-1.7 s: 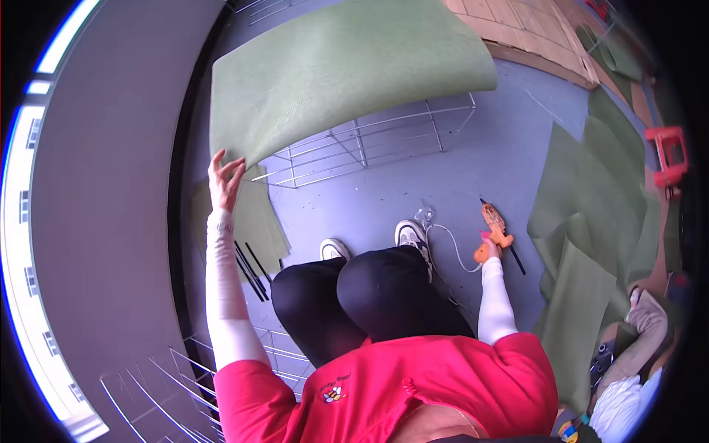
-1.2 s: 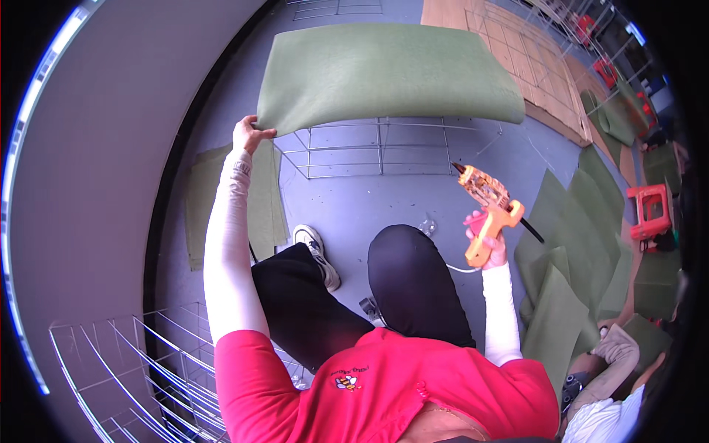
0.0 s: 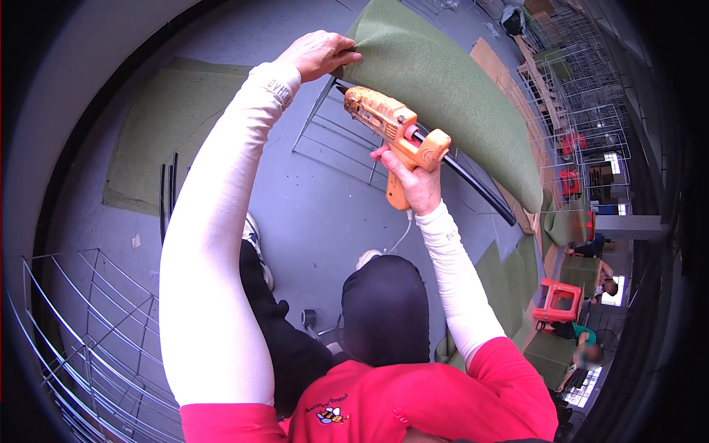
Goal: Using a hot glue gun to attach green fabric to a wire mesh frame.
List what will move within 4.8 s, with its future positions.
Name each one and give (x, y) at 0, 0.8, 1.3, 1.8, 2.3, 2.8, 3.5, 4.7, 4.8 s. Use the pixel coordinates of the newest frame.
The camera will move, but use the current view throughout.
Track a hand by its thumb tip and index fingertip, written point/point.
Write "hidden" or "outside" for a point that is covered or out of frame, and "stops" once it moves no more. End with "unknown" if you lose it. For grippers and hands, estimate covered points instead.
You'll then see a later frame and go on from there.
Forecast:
orange hot glue gun: (397, 125) (379, 118) (386, 118) (393, 120) (409, 128) (415, 128) stops
green fabric sheet: (454, 94) (436, 92) (441, 93) (441, 95) (451, 100) (450, 97) (458, 101) (449, 96) (452, 97)
left hand: (361, 56)/(342, 53) (345, 60)/(327, 57) (352, 61)/(329, 59) (355, 63)/(334, 60) (365, 66)/(344, 62) (365, 65)/(345, 63) (372, 67)/(350, 64) (363, 64)/(342, 62) (366, 65)/(345, 63)
right hand: (384, 156)/(387, 145) (367, 145)/(372, 132) (375, 143)/(379, 132) (381, 142)/(388, 129) (398, 151)/(405, 136) (404, 150)/(409, 138) stops

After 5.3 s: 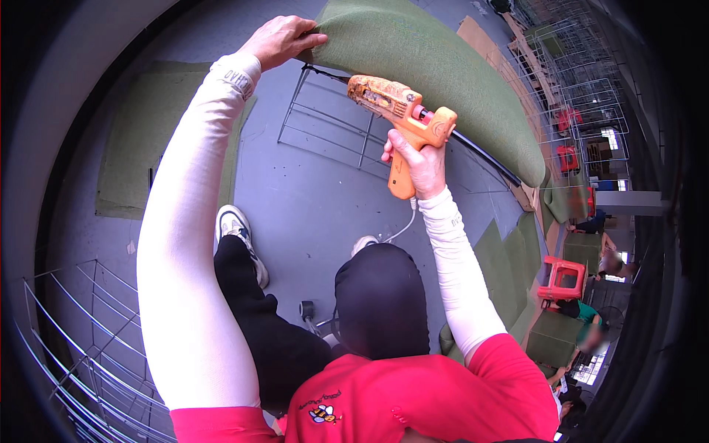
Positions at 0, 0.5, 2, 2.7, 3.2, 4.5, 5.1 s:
orange hot glue gun: (402, 107) (419, 115) (412, 117) (391, 109) (376, 97) (398, 111) (414, 120)
right hand: (391, 135)/(400, 113) (408, 139)/(419, 117) (409, 139)/(410, 122) (385, 132)/(393, 115) (370, 120)/(381, 102) (392, 133)/(397, 121) (410, 141)/(407, 135)

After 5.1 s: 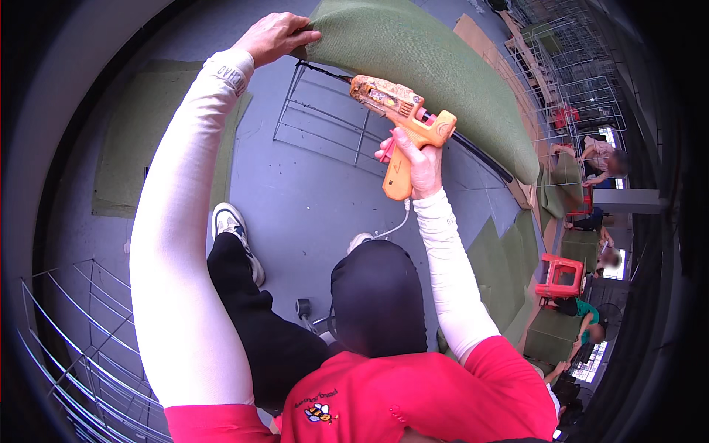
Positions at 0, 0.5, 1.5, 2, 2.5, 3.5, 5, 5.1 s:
orange hot glue gun: (403, 109) (404, 109) (404, 111) (407, 111) (415, 116) (417, 120) (414, 125) (414, 126)
right hand: (399, 130)/(397, 124) (402, 131)/(398, 126) (401, 131)/(397, 126) (405, 130)/(405, 122) (412, 137)/(412, 128) (415, 139)/(415, 127) (417, 141)/(410, 136) (418, 141)/(411, 136)

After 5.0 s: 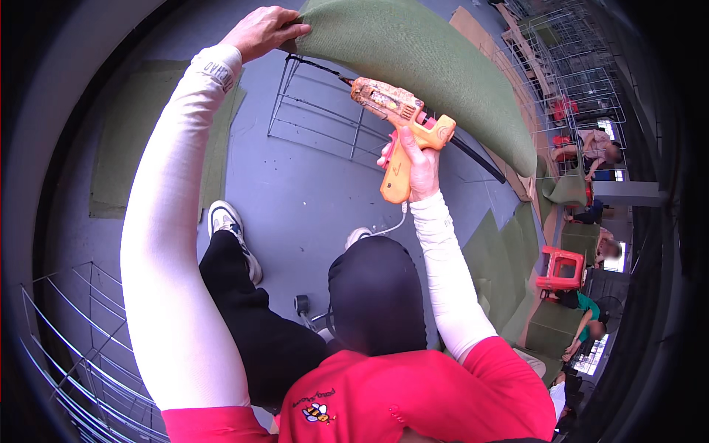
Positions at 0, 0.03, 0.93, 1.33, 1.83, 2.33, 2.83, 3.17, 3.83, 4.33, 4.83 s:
orange hot glue gun: (402, 112) (403, 112) (412, 114) (414, 116) (412, 118) (409, 118) (416, 120) (420, 121) (426, 123) stops
green fabric sheet: (424, 52) (425, 52) (433, 56) (434, 58) (433, 58) (431, 58) (435, 60) stops
left hand: (311, 26)/(288, 28) (312, 26)/(289, 28) (317, 29)/(294, 33) (320, 31)/(296, 34) (319, 30)/(297, 32) (319, 30)/(295, 33) (322, 31)/(300, 33) (324, 32)/(304, 33) stops
right hand: (406, 128)/(399, 123) (407, 128)/(400, 123) (417, 130)/(407, 126) (423, 132)/(405, 134) (419, 133)/(402, 135) (415, 134)/(399, 137) unknown

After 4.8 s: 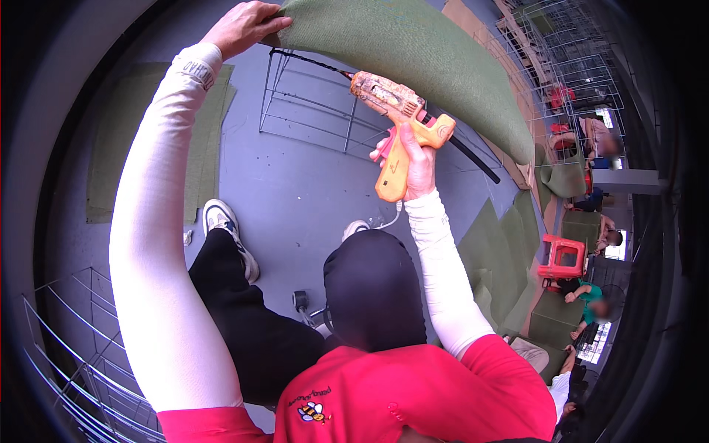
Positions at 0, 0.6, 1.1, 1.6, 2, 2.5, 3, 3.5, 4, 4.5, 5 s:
orange hot glue gun: (403, 110) (408, 111) (414, 114) (427, 120) (443, 130) (440, 126) (444, 128) (452, 134) (458, 139) (465, 144) (471, 149)
green fabric sheet: (414, 42) (418, 43) (421, 44) (430, 49) (444, 55) (437, 52) (437, 53) (442, 55) (445, 57) (449, 59) (456, 61)
left hand: (290, 22)/(274, 22) (295, 21)/(278, 23) (297, 21)/(279, 21) (304, 25)/(287, 24) (315, 24)/(296, 19) (310, 23)/(293, 17) (317, 24)/(300, 21) (322, 25)/(302, 21) (326, 25)/(308, 23) (328, 26)/(309, 22) (333, 22)/(315, 21)
right hand: (408, 124)/(391, 129) (414, 126)/(397, 131) (420, 128)/(403, 133) (433, 134)/(415, 139) (450, 145)/(431, 148) (446, 141)/(427, 146) (450, 142)/(433, 147) (458, 149)/(440, 153) (465, 153)/(448, 156) (470, 158)/(455, 162) (476, 164)/(461, 167)

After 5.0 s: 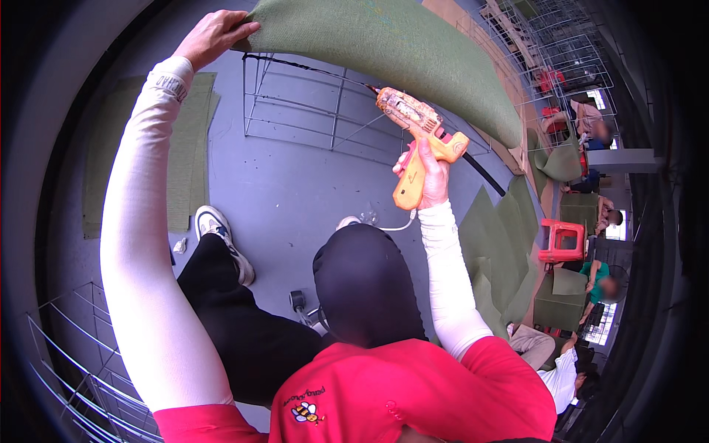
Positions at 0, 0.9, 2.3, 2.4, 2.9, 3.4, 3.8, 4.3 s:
orange hot glue gun: (421, 125) (434, 131) (454, 142) (454, 142) (456, 144) (444, 139) (446, 139) (436, 136)
green fabric sheet: (392, 37) (399, 38) (411, 44) (411, 44) (411, 44) (409, 46) stops
left hand: (259, 23)/(249, 26) (266, 26)/(253, 25) (277, 25)/(261, 28) stops
right hand: (426, 140)/(413, 146) (440, 146)/(426, 150) (457, 155)/(446, 157) (456, 156)/(446, 156) (460, 159)/(446, 154) (448, 154)/(434, 155) (449, 154)/(436, 154) (439, 149)/(426, 152)

